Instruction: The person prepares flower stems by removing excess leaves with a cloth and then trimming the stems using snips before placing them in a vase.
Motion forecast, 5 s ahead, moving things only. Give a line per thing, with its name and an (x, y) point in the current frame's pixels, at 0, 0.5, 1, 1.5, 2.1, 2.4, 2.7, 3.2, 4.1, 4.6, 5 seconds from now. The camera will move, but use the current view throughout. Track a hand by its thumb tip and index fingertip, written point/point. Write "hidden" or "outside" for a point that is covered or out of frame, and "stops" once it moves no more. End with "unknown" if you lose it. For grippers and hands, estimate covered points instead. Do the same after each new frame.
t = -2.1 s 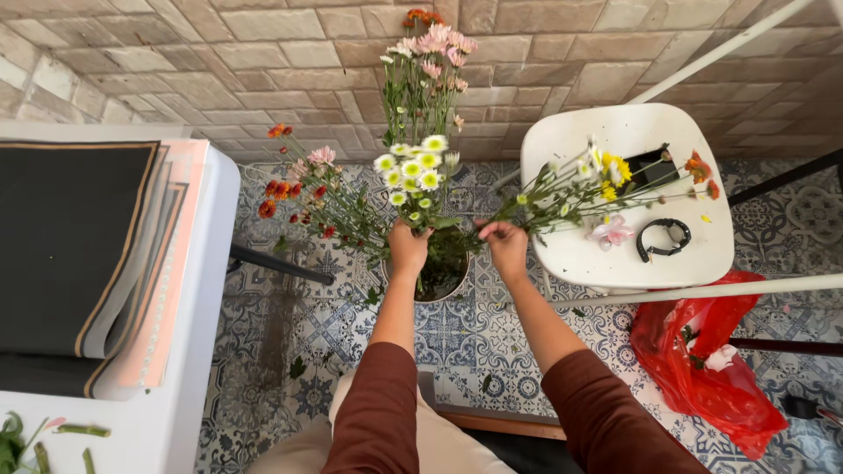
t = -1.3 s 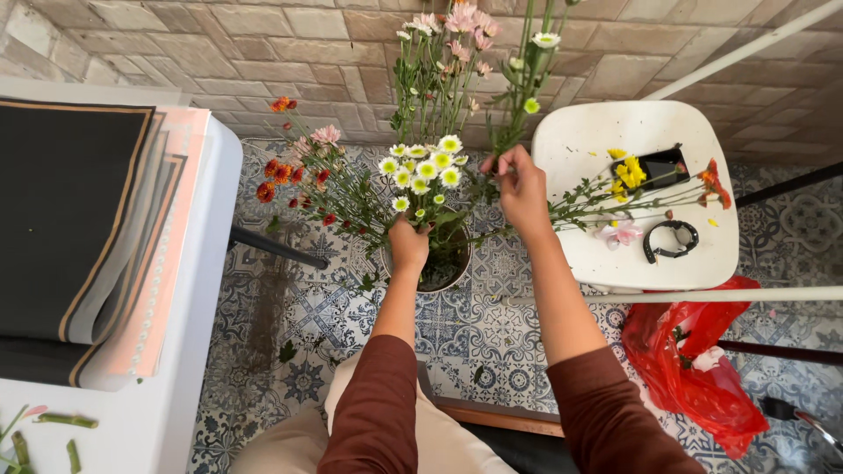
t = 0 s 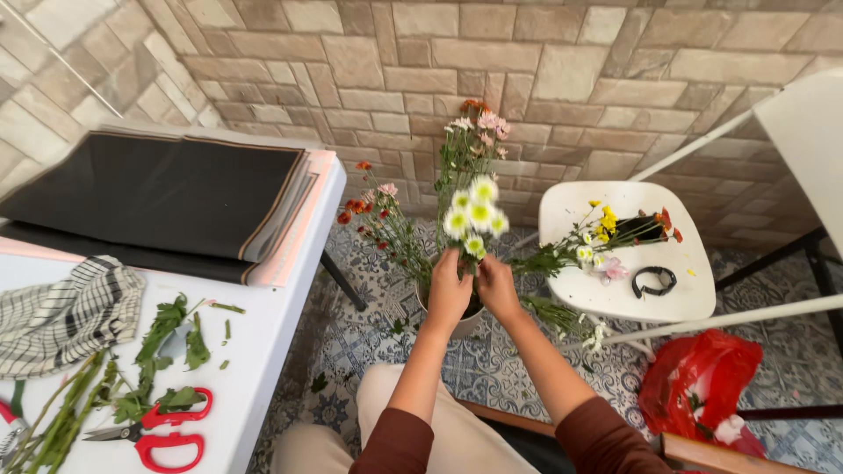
long white chrysanthemum stem: (470, 244) (458, 244) (461, 243) (458, 245) (185, 408) outside outside outside outside outside outside
checkered cloth: (66, 316) (66, 316) (66, 316) (66, 316) (66, 316) (66, 316) (48, 313) (45, 263) (262, 432) (393, 314) (373, 404)
left hand: (467, 268)/(466, 238) (450, 267)/(449, 239) (463, 269)/(461, 240) (464, 271)/(458, 249) (210, 399)/(194, 384) (154, 473)/(125, 460) outside outside outside outside outside/(176, 462)
right hand: (477, 267)/(471, 271) (472, 290)/(471, 252) (467, 304)/(461, 285) (474, 305)/(460, 289) (187, 295)/(175, 293) (96, 356)/(66, 337) (116, 322)/(94, 323) (67, 222)/(66, 233) (242, 454)/(233, 420) (385, 355)/(372, 293) (345, 370)/(340, 381)

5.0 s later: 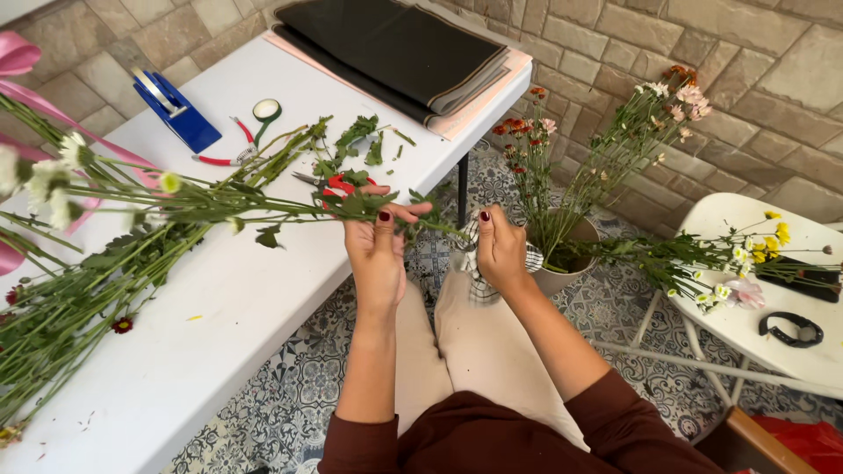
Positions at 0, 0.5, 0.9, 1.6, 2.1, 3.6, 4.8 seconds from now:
long white chrysanthemum stem: (323, 211) (321, 195) (303, 221) (268, 277) (262, 285) (60, 301) (87, 293)
checkered cloth: (490, 261) (619, 193) (545, 242) (512, 240) (496, 259) (276, 92) (276, 92)
left hand: (382, 207)/(382, 192) (353, 192)/(350, 181) (331, 216)/(332, 199) (280, 262)/(280, 246) (267, 275)/(263, 258) (24, 292)/(2, 289) outside
right hand: (489, 218)/(476, 228) (694, 199)/(697, 193) (552, 210)/(546, 212) (556, 217)/(542, 226) (542, 203)/(545, 211) (200, 222)/(182, 223) (223, 191)/(214, 191)

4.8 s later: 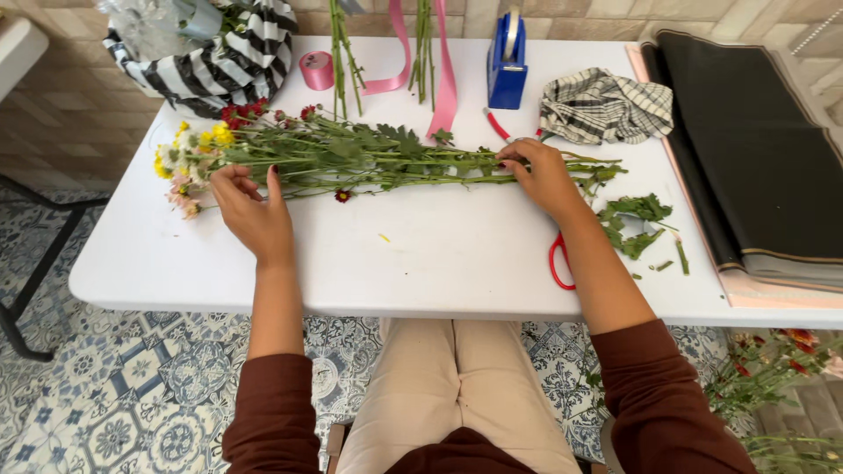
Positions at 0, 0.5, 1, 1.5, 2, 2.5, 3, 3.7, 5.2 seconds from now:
long white chrysanthemum stem: (362, 163) (368, 152) (364, 212) (361, 215) (371, 212) stops
checkered cloth: (603, 108) (603, 108) (603, 108) (603, 108) (603, 108) (603, 108) (603, 108) (603, 108) (573, 78)
red-handled scissors: (564, 257) (564, 257) (576, 235) (583, 250) (589, 294) (571, 282) (573, 273) (585, 272) (612, 97)
green leaf sprig: hidden hidden (465, 205) (463, 219) (453, 230) (459, 233) (460, 231) (456, 227) (453, 222)
left hand: (268, 167)/(245, 173) (365, 191)/(366, 139) (379, 195)/(385, 187) (379, 203)/(378, 198) (364, 202)/(366, 200) (378, 207)/(375, 201) (379, 208)/(377, 203) (375, 200)/(378, 197) (392, 203)/(391, 201)
right hand: (502, 164)/(498, 159) (531, 151)/(522, 146) (580, 227)/(577, 205) (573, 263)/(599, 262) (654, 294)/(562, 289) (631, 276)/(552, 288) (625, 267)/(561, 284) (642, 264)/(567, 280) (603, 107)/(622, 90)

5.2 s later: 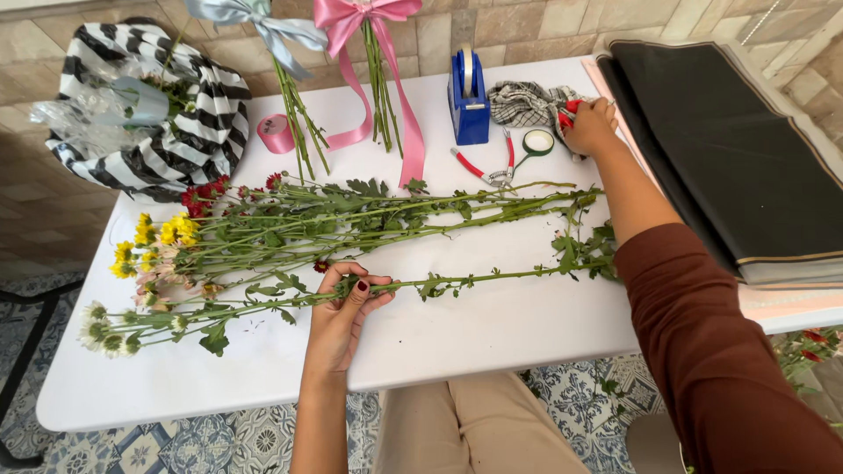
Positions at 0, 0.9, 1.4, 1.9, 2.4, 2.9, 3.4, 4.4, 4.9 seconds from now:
long white chrysanthemum stem: (342, 291) (350, 294) (343, 293) (351, 300) (366, 298) (357, 307) (355, 313) (361, 312) (372, 309)
checkered cloth: (529, 105) (558, 117) stops
red-handled metal snips: (493, 170) (493, 170) (470, 169) (518, 120) (740, 257) (748, 310) (643, 285) (687, 336) (699, 337)
green leaf sprig: (429, 287) (433, 292) (436, 287) (440, 295) (450, 294) (469, 303) (470, 304) (466, 304) (469, 314)
left hand: (363, 280)/(363, 274) (364, 283)/(364, 277) (370, 284)/(369, 279) (379, 291)/(375, 284) (382, 292)/(379, 281) (370, 299)/(368, 280) (380, 303)/(378, 284) (372, 302)/(373, 285) (373, 302)/(376, 284)
right hand: (563, 130)/(579, 110) (507, 155)/(473, 163) (492, 153)/(450, 161) (537, 112)/(508, 104) (735, 259)/(715, 192) (726, 311)/(689, 296) (584, 300)/(628, 299) (647, 306)/(643, 343) (645, 337)/(668, 353)

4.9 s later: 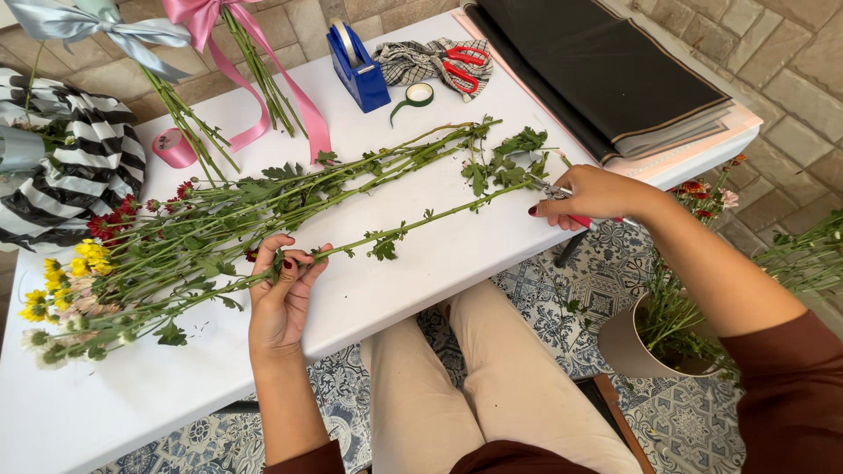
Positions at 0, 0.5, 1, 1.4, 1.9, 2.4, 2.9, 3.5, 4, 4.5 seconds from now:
red-handled metal snips: (574, 204) (563, 199) (517, 231) (441, 240) (431, 239) (444, 244) (445, 251) (415, 235) (401, 233) (438, 228)
left hand: (287, 257)/(288, 243) (287, 256)/(290, 243) (281, 250)/(286, 242) (284, 246)/(289, 241) (286, 246)/(293, 242) (285, 246)/(292, 241) (299, 254)/(299, 245) stops
right hand: (532, 217)/(555, 226) (534, 215)/(568, 227) (494, 239)/(512, 245) (417, 259)/(444, 269) (412, 254)/(443, 266) (417, 267)/(446, 273) (403, 267)/(427, 284) (405, 250)/(440, 241) (392, 244)/(422, 238) (433, 242)/(452, 225)

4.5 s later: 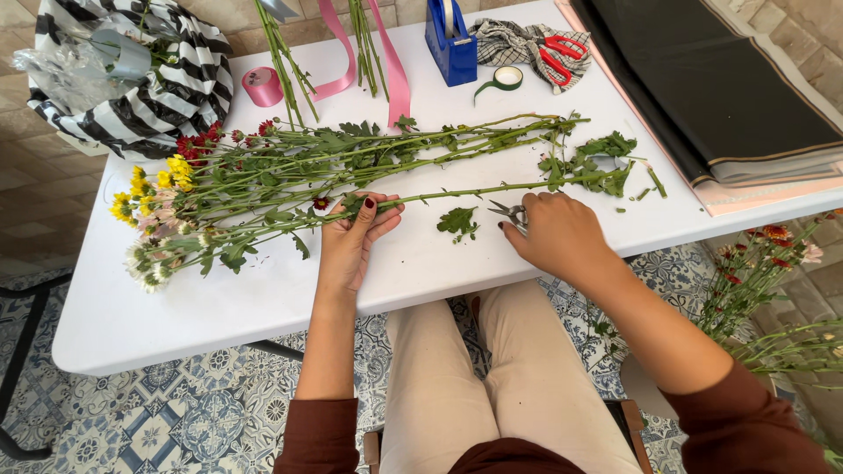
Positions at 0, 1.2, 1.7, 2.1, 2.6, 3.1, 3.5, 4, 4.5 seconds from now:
long white chrysanthemum stem: (356, 211) (300, 219) (311, 228) (324, 228) stops
red-handled metal snips: (519, 216) (492, 174) (481, 187) (478, 189) (502, 172) (549, 156) (604, 141) (450, 150) (497, 125)
pale pink flower stems: (342, 169) (342, 169) (342, 169) (342, 169) (342, 169) (342, 169) (342, 169) (342, 169) (283, 100)
green leaf sprig: (457, 221) (457, 221) (457, 221) (457, 221) (457, 221) (492, 203) (560, 159) (552, 159) (552, 159)
small dark green leaf: hidden (205, 319) (205, 319) (237, 293) (274, 263) hidden hidden hidden hidden
left hand: (373, 196)/(383, 198) (107, 262)/(117, 259) (154, 269)/(115, 265) (123, 262)/(79, 259) (297, 289)/(289, 269) (495, 247)/(491, 218) (528, 209)/(559, 168) (274, 207)/(303, 207) (294, 205)/(296, 179)
right hand: (512, 228)/(533, 217) (469, 177)/(468, 169) (481, 188)/(466, 180) (480, 187)/(462, 176) (497, 162)/(482, 156) (542, 139)/(529, 137) (603, 123)/(592, 121) (463, 155)/(444, 146) (477, 107)/(468, 107)

